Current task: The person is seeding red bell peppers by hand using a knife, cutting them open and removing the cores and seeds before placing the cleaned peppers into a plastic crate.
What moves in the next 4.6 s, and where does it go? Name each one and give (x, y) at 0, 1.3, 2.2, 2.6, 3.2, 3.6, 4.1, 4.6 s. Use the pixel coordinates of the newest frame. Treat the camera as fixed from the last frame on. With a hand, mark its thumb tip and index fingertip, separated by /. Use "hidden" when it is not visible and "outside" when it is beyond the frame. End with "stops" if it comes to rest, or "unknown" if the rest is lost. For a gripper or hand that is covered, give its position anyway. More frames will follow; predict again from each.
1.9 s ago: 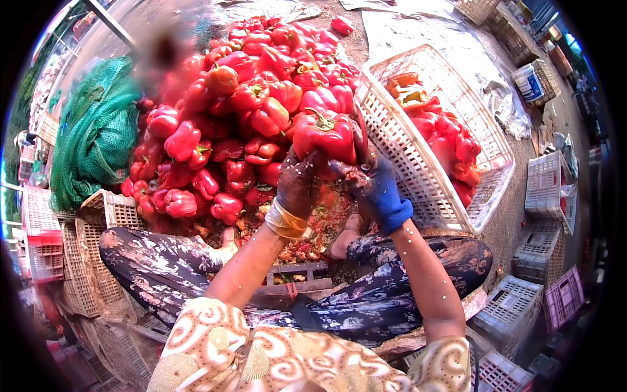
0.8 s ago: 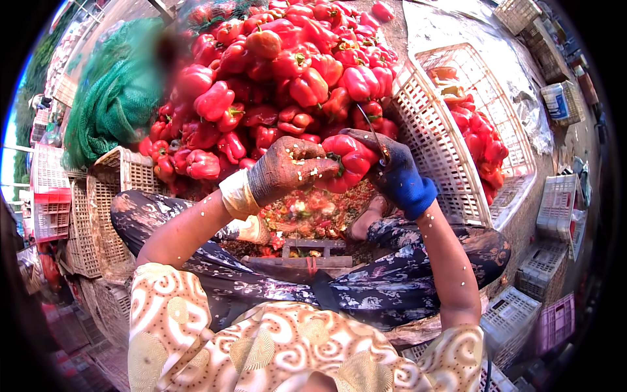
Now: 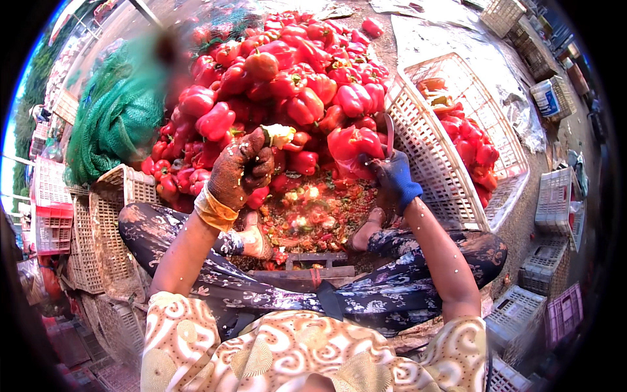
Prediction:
curved knife: (389, 142) (437, 132) (428, 134) (375, 143) (389, 139) (391, 142) (398, 145) (488, 130)
orange-red bell pepper: hidden (352, 175) (346, 172) (363, 164) (350, 148) (353, 149) (363, 149) (460, 113)
left hand: (257, 131)/(267, 146) (112, 176)/(100, 160) (333, 180)/(337, 170) (352, 164)/(361, 141) (339, 153)/(324, 134) (346, 159)/(336, 137) (342, 163)/(325, 136) (314, 141)/(326, 139)
right hand: (363, 156)/(362, 149) (417, 107)/(409, 101) (408, 134)/(402, 124) (358, 157)/(359, 146) (364, 139)/(362, 130) (361, 146)/(365, 135) (368, 143)/(373, 136) (473, 113)/(480, 113)

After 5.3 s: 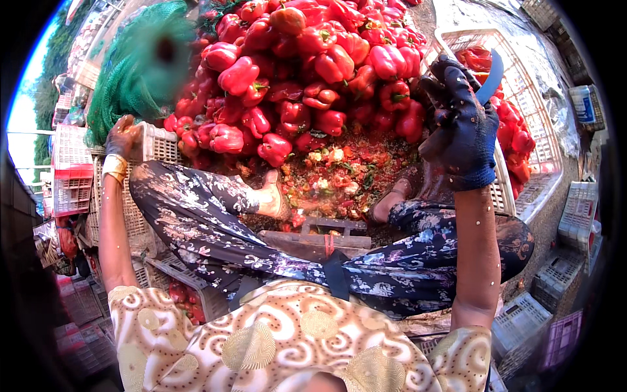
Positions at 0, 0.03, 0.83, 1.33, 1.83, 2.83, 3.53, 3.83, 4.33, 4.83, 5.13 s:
curved knife: (483, 94) (480, 92) (458, 97) (416, 106) (397, 105) (449, 102) (440, 107) (547, 125) (511, 112) (470, 105) (419, 116)
lobed red-orange bell pepper: (320, 95) (320, 95) (327, 98) (353, 83) (366, 104) (377, 106) (369, 116) (494, 67) (482, 70) stops
large red bell pepper: (330, 122) (330, 122) (330, 122) (330, 122) (330, 122) (330, 122) (330, 122) (330, 122) (330, 122) (335, 126) (357, 71)
left hand: (142, 122)/(139, 111) (131, 135)/(125, 123) (321, 107)/(330, 92) (351, 91)/(357, 69) (370, 125)/(365, 87) (321, 67)/(348, 60) (332, 78)/(357, 75) (433, 28)/(446, 34) (334, 117)/(333, 93) (338, 133)/(346, 110) (367, 89)/(339, 44)
right hand: (452, 76)/(442, 66) (449, 76)/(438, 66) (434, 90)/(421, 84) (391, 106)/(395, 91) (368, 133)/(391, 91) (401, 107)/(401, 97) (410, 114)/(411, 98) (517, 100)/(511, 92) (487, 96)/(476, 83) (446, 94)/(432, 91) (409, 103)/(386, 115)

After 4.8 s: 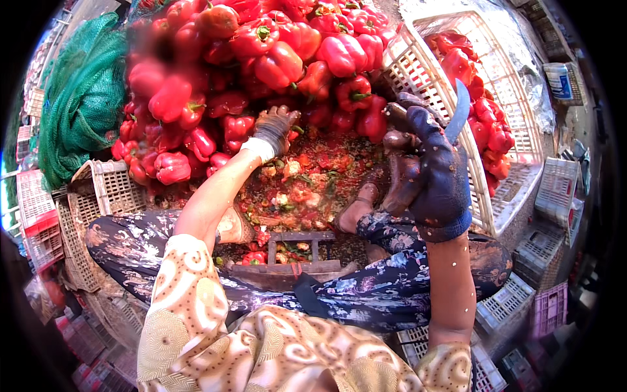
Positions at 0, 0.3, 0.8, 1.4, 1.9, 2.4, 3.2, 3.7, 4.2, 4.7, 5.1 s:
curved knife: (454, 127) (384, 135) (402, 123) (344, 131) (314, 175) (358, 150) (362, 128) (364, 112) (355, 117) (349, 124) (370, 116)
large red bell pepper: (285, 133) (299, 87) (331, 129) (300, 126) (240, 93) (317, 119) (321, 140) (317, 115) (330, 178) (321, 169) (321, 167)
left hand: (289, 139)/(295, 112) (316, 107)/(274, 49) (346, 185)/(315, 84) (324, 177)/(291, 83) (225, 103)/(228, 89) (319, 141)/(314, 101) (263, 124)/(289, 103) (286, 105)/(290, 91) (323, 152)/(312, 122) (320, 142)/(301, 109) (325, 151)/(304, 114)
right hand: (424, 117)/(402, 104) (372, 124)/(342, 133) (357, 121)/(361, 96) (334, 161)/(344, 152) (301, 195)/(304, 185) (309, 170)/(320, 109) (340, 170)/(336, 173) (305, 194)/(322, 132) (337, 174)/(341, 117) (333, 158)/(333, 125) (334, 145)/(339, 115)

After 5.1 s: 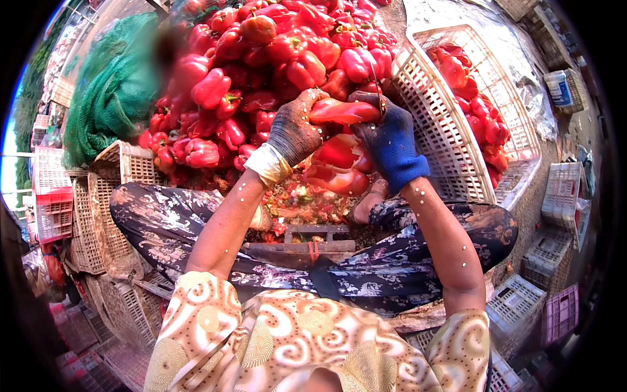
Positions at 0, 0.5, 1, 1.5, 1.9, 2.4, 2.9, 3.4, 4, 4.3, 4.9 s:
curved knife: (379, 98) (344, 94) (335, 96) (363, 63) (382, 74) (433, 85) (426, 110) (496, 125) (464, 111) (440, 106) (367, 107)
large red bell pepper: (340, 145) (329, 136) (313, 134) (306, 106) (310, 97) (363, 70) (365, 93) (490, 105) stops
pepper core with green stem: hidden hidden (265, 103) (72, 183) hidden hidden hidden hidden hidden hidden hidden
glossy red bell pepper: (357, 65) (357, 65) (357, 65) (357, 65) (357, 65) (357, 65) (357, 65) (357, 65) (355, 61) (365, 62) (322, 77)
left hand: (345, 127)/(329, 98) (328, 116)/(313, 103) (293, 122)/(267, 106) (81, 173)/(65, 170) (283, 116)/(301, 108) (248, 119)/(237, 106) (338, 61)/(368, 67) (336, 39)/(333, 35) (372, 71)/(357, 47) (364, 64)/(349, 40) (330, 100)/(299, 55)
right hand: (352, 121)/(356, 98) (335, 123)/(337, 95) (315, 120)/(307, 91) (325, 83)/(329, 62) (339, 83)/(344, 58) (389, 81)/(389, 72) (407, 101)/(395, 88) (510, 113)/(488, 97) (451, 94)/(429, 90) (417, 93)/(412, 90) (354, 108)/(359, 86)

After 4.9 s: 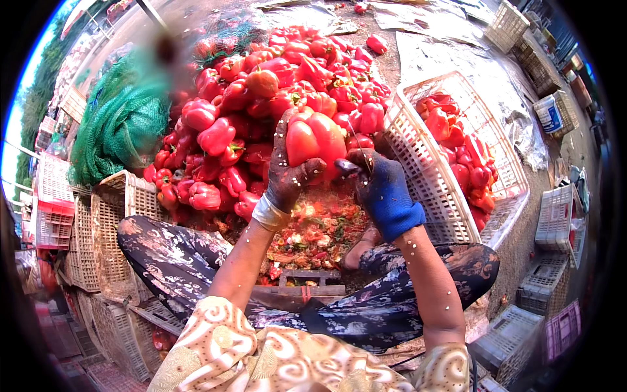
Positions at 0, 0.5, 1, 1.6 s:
curved knife: (355, 169) (337, 167) (353, 174) (371, 164)
glossy red bell pepper: (315, 143) (308, 141) (320, 154) (318, 169)
left hand: (321, 165)/(297, 119) (323, 164)/(278, 117) (315, 155)/(315, 138) (288, 153)/(304, 150)
right hand: (343, 169)/(348, 149) (318, 192)/(315, 199) (322, 179)/(330, 153) (341, 177)/(338, 176)

